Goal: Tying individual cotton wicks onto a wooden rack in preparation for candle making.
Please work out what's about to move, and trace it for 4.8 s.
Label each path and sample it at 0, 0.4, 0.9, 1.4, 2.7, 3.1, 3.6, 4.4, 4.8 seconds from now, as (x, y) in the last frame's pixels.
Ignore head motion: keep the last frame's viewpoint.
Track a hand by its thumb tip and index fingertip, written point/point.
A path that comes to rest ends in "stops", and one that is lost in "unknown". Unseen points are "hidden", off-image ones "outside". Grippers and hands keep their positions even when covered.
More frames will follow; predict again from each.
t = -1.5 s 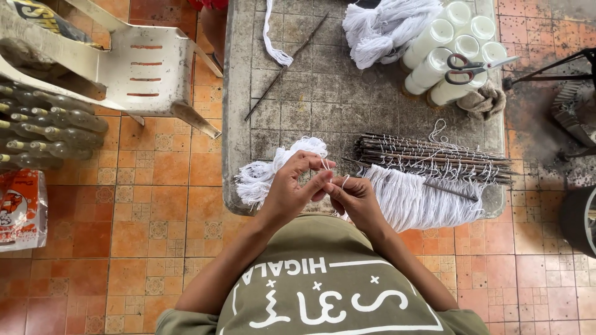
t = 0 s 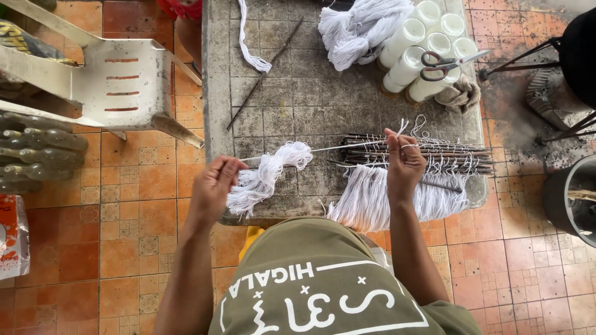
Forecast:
white cotton wick: (321, 150) (317, 167) (301, 174) (297, 177) (306, 176) (303, 171) (306, 178) (329, 171) (342, 172)
left hand: (235, 161)/(246, 171) (295, 170)/(298, 171) (295, 182)/(298, 184) (301, 177)/(304, 174) (287, 165)/(293, 171) (285, 165)/(291, 171) (294, 178)/(290, 181) (316, 174)/(309, 165) (316, 182)/(315, 197)
right hand: (388, 137)/(385, 134) (307, 174)/(318, 170) (284, 179)/(282, 172) (308, 174)/(308, 171) (315, 170)/(310, 176) (311, 173)/(309, 172) (299, 184)/(301, 182) (349, 152)/(329, 147) (382, 147)/(362, 137)

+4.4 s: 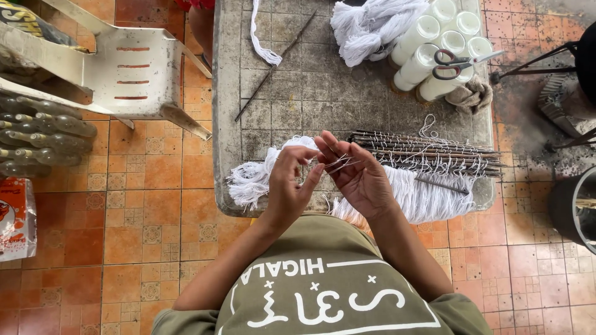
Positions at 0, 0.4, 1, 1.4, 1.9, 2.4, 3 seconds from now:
white cotton wick: (337, 163) (350, 166) (377, 164) (341, 151) (354, 140) (397, 111) (353, 160)
small bundle of white cotton wicks: (266, 169) (266, 169) (272, 168) (274, 166) (271, 164) (267, 166) (253, 169)
white cotton wick: hidden hidden hidden hidden (327, 140) (355, 141) (323, 158)
left hand: (324, 165)/(318, 155) (323, 175)/(321, 190) (293, 160)/(296, 151) (293, 164)/(297, 159) (289, 159)/(292, 154) (290, 152)/(297, 139) (301, 127)/(318, 130)
right hand: (358, 144)/(339, 139) (392, 142)/(372, 131) (363, 161)/(353, 168) (322, 156)/(323, 149) (334, 139)/(334, 138) (364, 130)/(365, 125) (329, 174)/(331, 174)

